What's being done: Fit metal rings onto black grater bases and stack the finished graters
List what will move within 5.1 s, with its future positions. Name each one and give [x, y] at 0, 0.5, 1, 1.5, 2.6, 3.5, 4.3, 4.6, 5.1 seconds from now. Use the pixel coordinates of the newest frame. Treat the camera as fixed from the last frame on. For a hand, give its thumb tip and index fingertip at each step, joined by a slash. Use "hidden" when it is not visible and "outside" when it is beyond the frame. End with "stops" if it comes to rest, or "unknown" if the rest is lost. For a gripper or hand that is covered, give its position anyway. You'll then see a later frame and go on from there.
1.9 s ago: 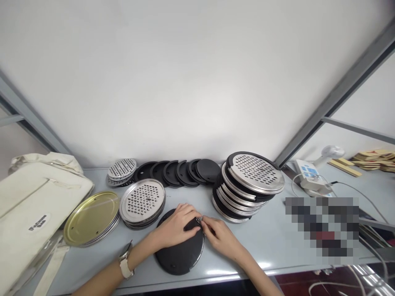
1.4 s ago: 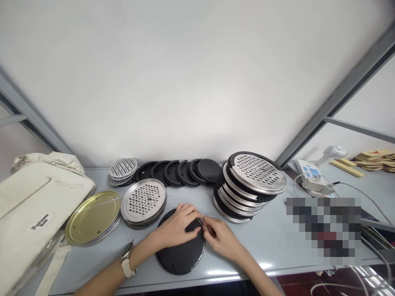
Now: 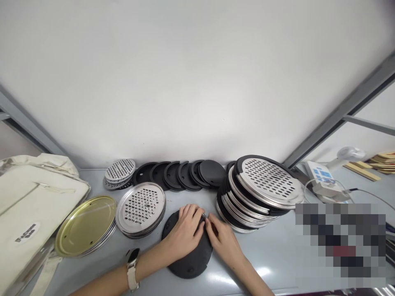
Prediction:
left hand: [201, 222]/[206, 219] [197, 217]/[200, 213] [193, 210]/[199, 212] [191, 209]/[197, 212] [193, 210]/[196, 212] [193, 212]/[197, 213] [197, 224]/[197, 223] [198, 223]/[199, 217] [199, 223]/[199, 219]
right hand: [207, 221]/[208, 230] [205, 216]/[204, 222] [206, 219]/[203, 223] [203, 220]/[201, 215] [205, 218]/[203, 220] [206, 219]/[201, 217] [206, 219]/[196, 213] stops

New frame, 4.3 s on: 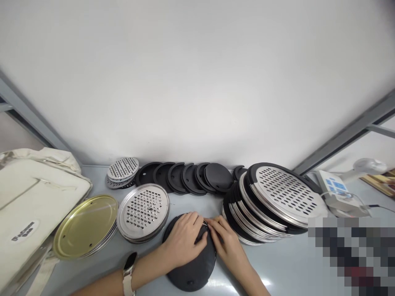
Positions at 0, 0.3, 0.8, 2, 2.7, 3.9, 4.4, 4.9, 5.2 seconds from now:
right hand: [212, 228]/[202, 220] [213, 228]/[202, 216] [213, 227]/[203, 220] [211, 229]/[215, 236] [212, 225]/[212, 233] [209, 227]/[212, 240] stops

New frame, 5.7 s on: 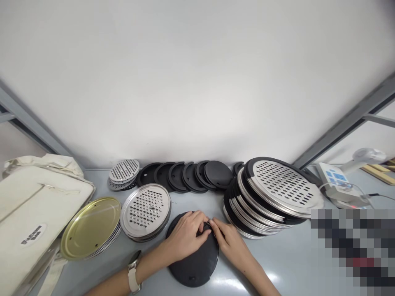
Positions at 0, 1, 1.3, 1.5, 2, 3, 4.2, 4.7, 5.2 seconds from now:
left hand: [205, 230]/[203, 230] [206, 231]/[206, 228] [205, 231]/[205, 229] [206, 231]/[205, 229] [206, 230]/[212, 224] [208, 231]/[213, 225] stops

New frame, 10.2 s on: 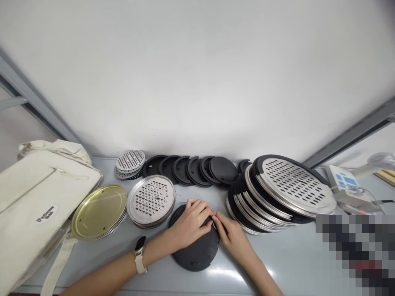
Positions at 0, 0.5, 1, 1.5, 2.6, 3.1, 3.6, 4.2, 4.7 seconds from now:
round black grater base: [194, 237] [194, 237] [194, 237] [193, 237] [192, 229] [193, 229] [194, 240] stops
left hand: [211, 221]/[213, 219] [211, 222]/[213, 220] [214, 224]/[213, 222] [214, 223]/[214, 223] [207, 212]/[215, 210] [204, 212]/[203, 212] [210, 227]/[207, 228] [210, 228]/[216, 222] [212, 228]/[214, 226]
right hand: [215, 219]/[215, 226] [215, 219]/[214, 226] [215, 219]/[215, 228] [216, 220]/[216, 229] [218, 227]/[224, 238] [219, 224]/[220, 231] [218, 224]/[218, 232] [219, 227]/[219, 234] [218, 228]/[217, 235]

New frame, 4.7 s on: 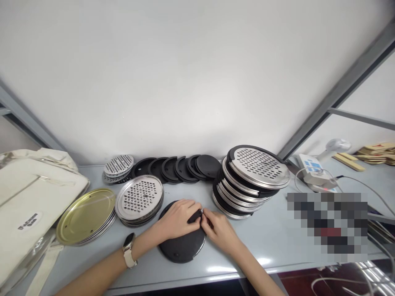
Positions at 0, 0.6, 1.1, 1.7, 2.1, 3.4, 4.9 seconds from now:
left hand: [198, 217]/[199, 216] [199, 217]/[198, 218] [195, 216]/[191, 218] [196, 218]/[192, 219] [196, 218]/[192, 218] [195, 218]/[192, 218] [196, 221]/[191, 214]

